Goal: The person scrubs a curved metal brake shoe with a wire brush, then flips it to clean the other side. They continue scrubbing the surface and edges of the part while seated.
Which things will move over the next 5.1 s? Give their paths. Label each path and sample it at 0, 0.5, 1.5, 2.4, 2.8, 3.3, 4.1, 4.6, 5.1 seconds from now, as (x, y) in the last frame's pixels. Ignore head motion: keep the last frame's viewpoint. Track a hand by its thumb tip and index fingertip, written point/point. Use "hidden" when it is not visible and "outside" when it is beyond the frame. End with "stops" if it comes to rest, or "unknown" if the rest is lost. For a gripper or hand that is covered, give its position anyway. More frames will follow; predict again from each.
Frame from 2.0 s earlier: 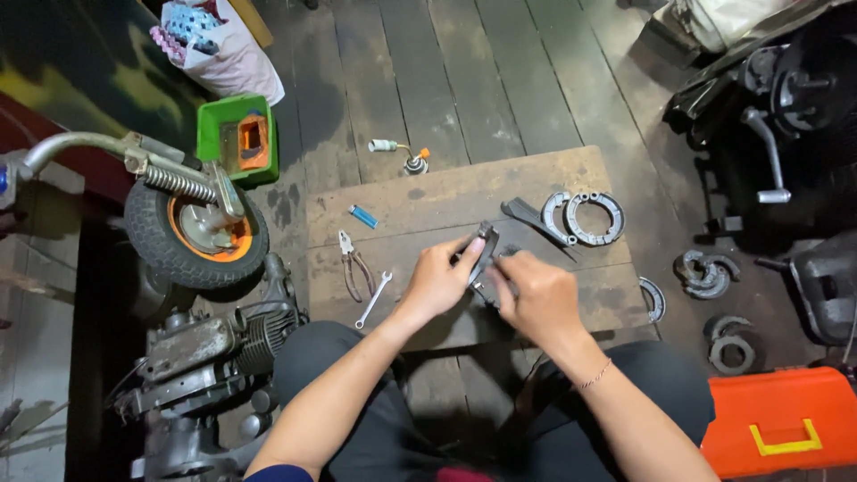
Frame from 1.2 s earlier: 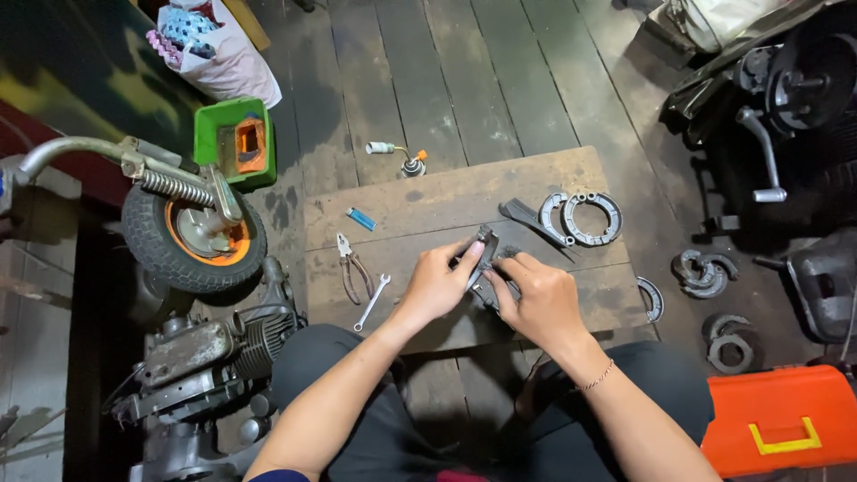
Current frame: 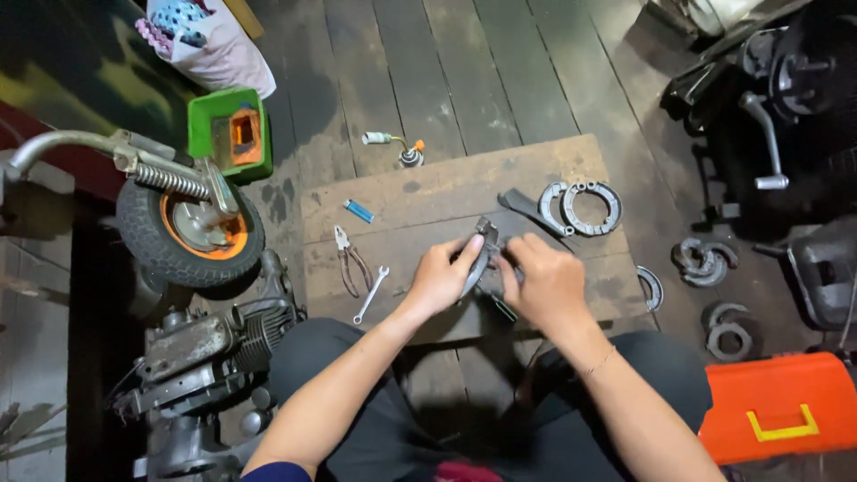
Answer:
curved grey metal brake shoe: (479, 258) (462, 242) (467, 243) (467, 244) (467, 244) (469, 244) (467, 245) (468, 244) (461, 240)
small dark wire brush: (506, 256) (523, 245) (510, 248) stops
left hand: (482, 237)/(482, 247) (455, 212)/(463, 225) (466, 217)/(474, 235) (465, 222)/(473, 234) (465, 220)/(472, 232) (465, 220)/(470, 228) (465, 218)/(470, 230) (467, 217)/(470, 226) (458, 212)/(458, 221)
right hand: (499, 264)/(508, 258) (510, 247)/(512, 239) (507, 250)/(511, 240) stops

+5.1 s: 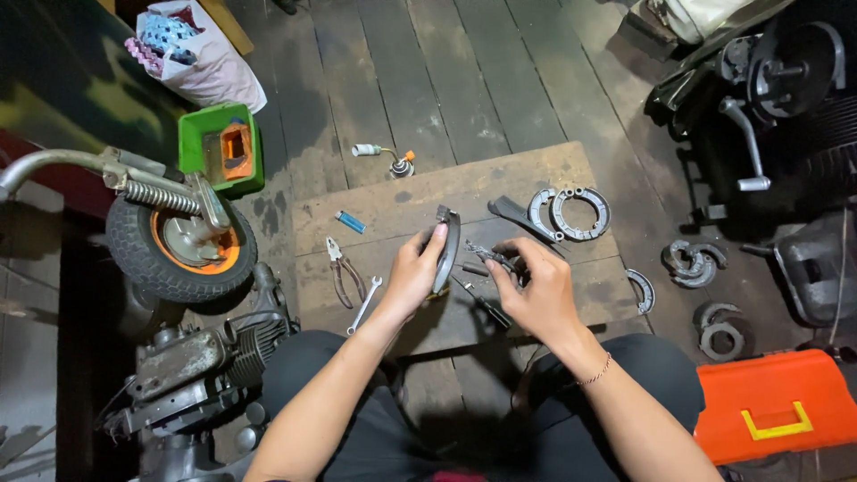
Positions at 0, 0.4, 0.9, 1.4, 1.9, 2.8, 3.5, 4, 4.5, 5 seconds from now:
curved grey metal brake shoe: (450, 249) (450, 249) (454, 252) (453, 253) (435, 241) (445, 246) (449, 249) (444, 248) (448, 250) (456, 252)
small dark wire brush: (494, 257) (493, 257) (488, 265) (477, 281) (494, 261) (485, 265) (476, 280) (464, 293) (474, 296) (496, 263)
left hand: (445, 222)/(447, 230) (447, 222)/(447, 230) (455, 225)/(455, 235) (452, 228)/(454, 237) (434, 213)/(445, 226) (435, 219)/(443, 222) (454, 226)/(462, 222) (458, 225)/(463, 223) (456, 223)/(468, 231) (450, 225)/(457, 224)
right hand: (491, 260)/(494, 252) (489, 260)/(493, 251) (488, 268)/(489, 257) (473, 284)/(477, 276) (486, 261)/(491, 253) (482, 266)/(483, 259) (468, 280)/(470, 280) (457, 298)/(461, 293) (464, 297)/(464, 289) (490, 262)/(489, 255)

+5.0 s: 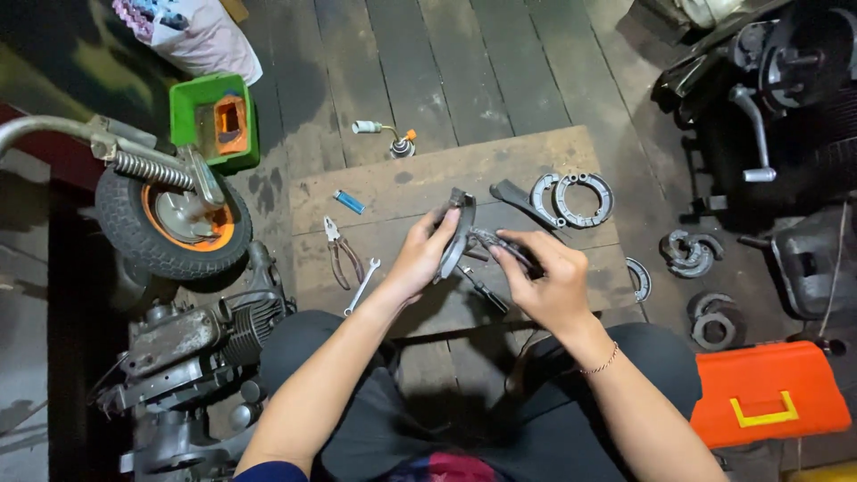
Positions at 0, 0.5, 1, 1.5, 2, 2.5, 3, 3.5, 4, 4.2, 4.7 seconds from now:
small dark wire brush: (503, 246) (500, 260) (500, 259) (506, 253) (498, 256) (499, 261) (499, 254) (477, 282) (480, 273) (487, 265) (482, 271)
left hand: (457, 207)/(462, 206) (461, 211)/(470, 213) (463, 211)/(471, 212) (469, 215)/(476, 213) (466, 211)/(473, 214) (466, 213)/(473, 214) (468, 216)/(475, 216) (468, 220)/(470, 221) (463, 207)/(466, 216) (465, 208)/(468, 219) (461, 211)/(464, 224)
right hand: (497, 246)/(497, 238) (488, 255)/(492, 256) (490, 254)/(494, 255) (497, 243)/(503, 244) (487, 251)/(493, 250) (482, 257)/(491, 256) (487, 248)/(496, 249) (457, 283)/(468, 279) (460, 276)/(479, 284) (476, 260)/(489, 267) (470, 261)/(482, 271)

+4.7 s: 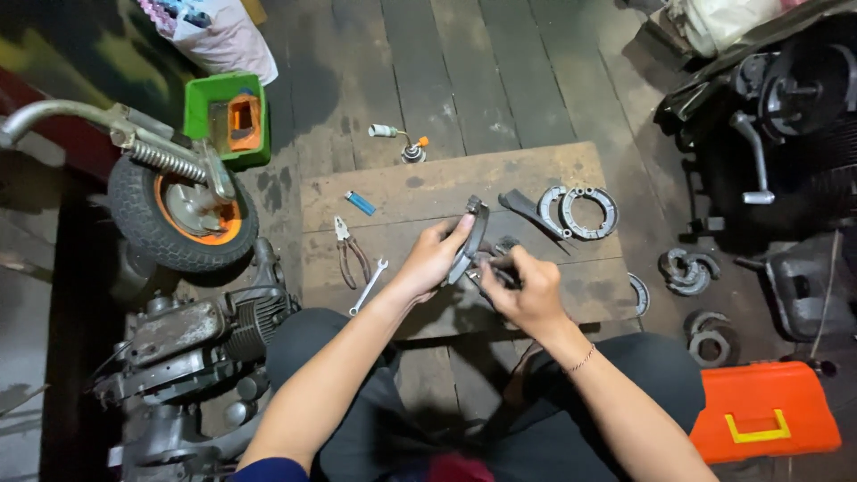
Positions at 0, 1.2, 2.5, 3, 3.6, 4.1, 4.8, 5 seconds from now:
small dark wire brush: (497, 272) (494, 290) (508, 255) (530, 241) (532, 245) (511, 260) (495, 279) (492, 280)
left hand: (480, 212)/(480, 226) (496, 217)/(494, 234) (484, 220)/(484, 238) (474, 220)/(472, 245) (459, 214)/(468, 233) (465, 216)/(469, 239) (471, 226)/(475, 243) (477, 227)/(477, 244)
right hand: (486, 262)/(497, 272) (477, 293)/(502, 297) (496, 253)/(515, 259) (510, 232)/(523, 241) (519, 234)/(528, 237) (498, 255)/(505, 257) (483, 276)/(495, 280) (479, 280)/(493, 285)

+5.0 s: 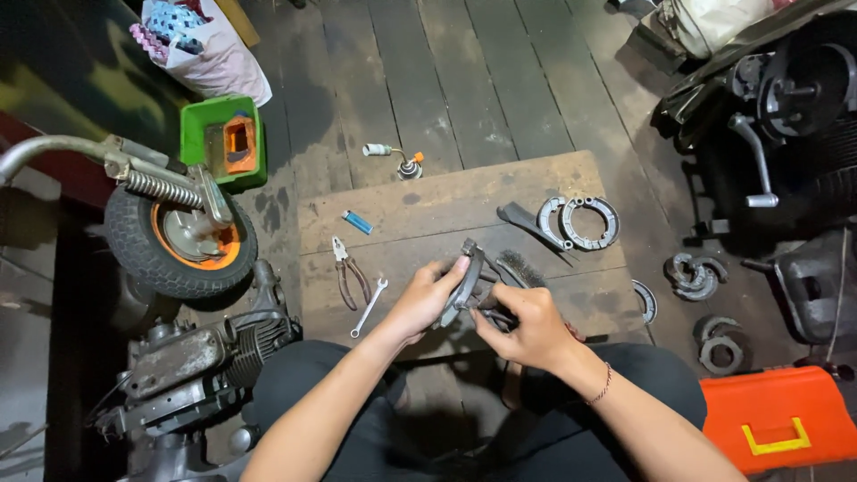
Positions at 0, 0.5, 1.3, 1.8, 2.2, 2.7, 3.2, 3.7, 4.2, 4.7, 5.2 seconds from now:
curved grey metal brake shoe: (466, 284) (466, 285) (465, 285) (464, 283) (466, 291) (474, 300) (474, 300) (478, 284) (480, 265) (492, 270) (474, 261)
small dark wire brush: (490, 311) (493, 309) (502, 301) (495, 315) (507, 292) (496, 318) (500, 319) (494, 329) (599, 258) (524, 284) (579, 261)
left hand: (472, 255)/(474, 269) (468, 258)/(472, 272) (476, 258)/(475, 278) (475, 254)/(473, 272) (475, 260)/(471, 287) (474, 271)/(476, 284) (475, 273)/(478, 290) (480, 256)/(479, 283) (471, 239)/(491, 255) (489, 244)/(497, 264) (459, 228)/(490, 250)
right hand: (476, 311)/(491, 315) (479, 307)/(489, 310) (482, 301)/(497, 301) (465, 317)/(484, 317) (483, 291)/(502, 299) (471, 331)/(496, 324) (478, 328)/(497, 329) (480, 319)/(507, 328) (570, 234)/(589, 242) (509, 270)/(515, 283) (563, 244)/(573, 250)

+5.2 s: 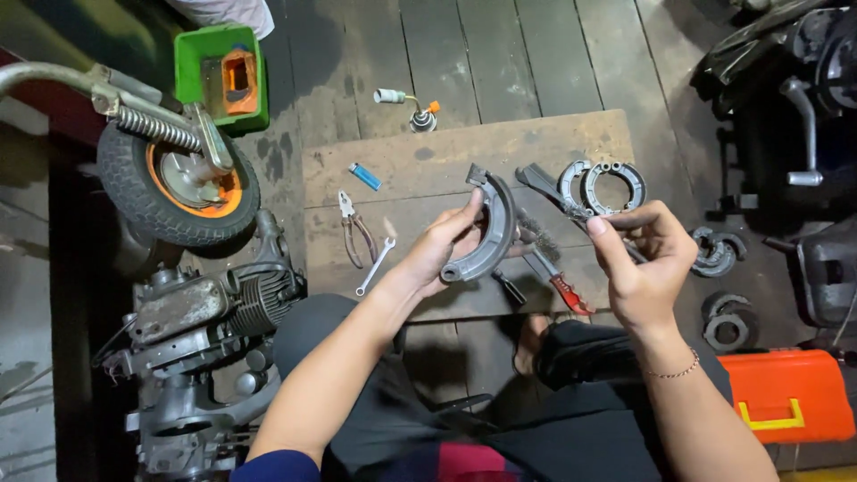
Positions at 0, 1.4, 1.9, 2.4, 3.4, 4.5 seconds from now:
curved grey metal brake shoe: (497, 230) (483, 222) (463, 217) (446, 213) (434, 197) (442, 200)
small dark wire brush: (613, 236) (596, 238) (576, 244) (570, 245) (561, 245) (559, 245)
left hand: (484, 192)/(516, 219) (493, 185)/(501, 216) (457, 180)/(472, 212) (443, 183)/(452, 217) (416, 183)/(439, 194) (424, 182)/(446, 194)
right hand: (597, 216)/(608, 223) (577, 223)/(593, 225) (560, 233)/(572, 232) (552, 232)/(562, 231) (545, 234)/(552, 232) (543, 236)/(550, 233)

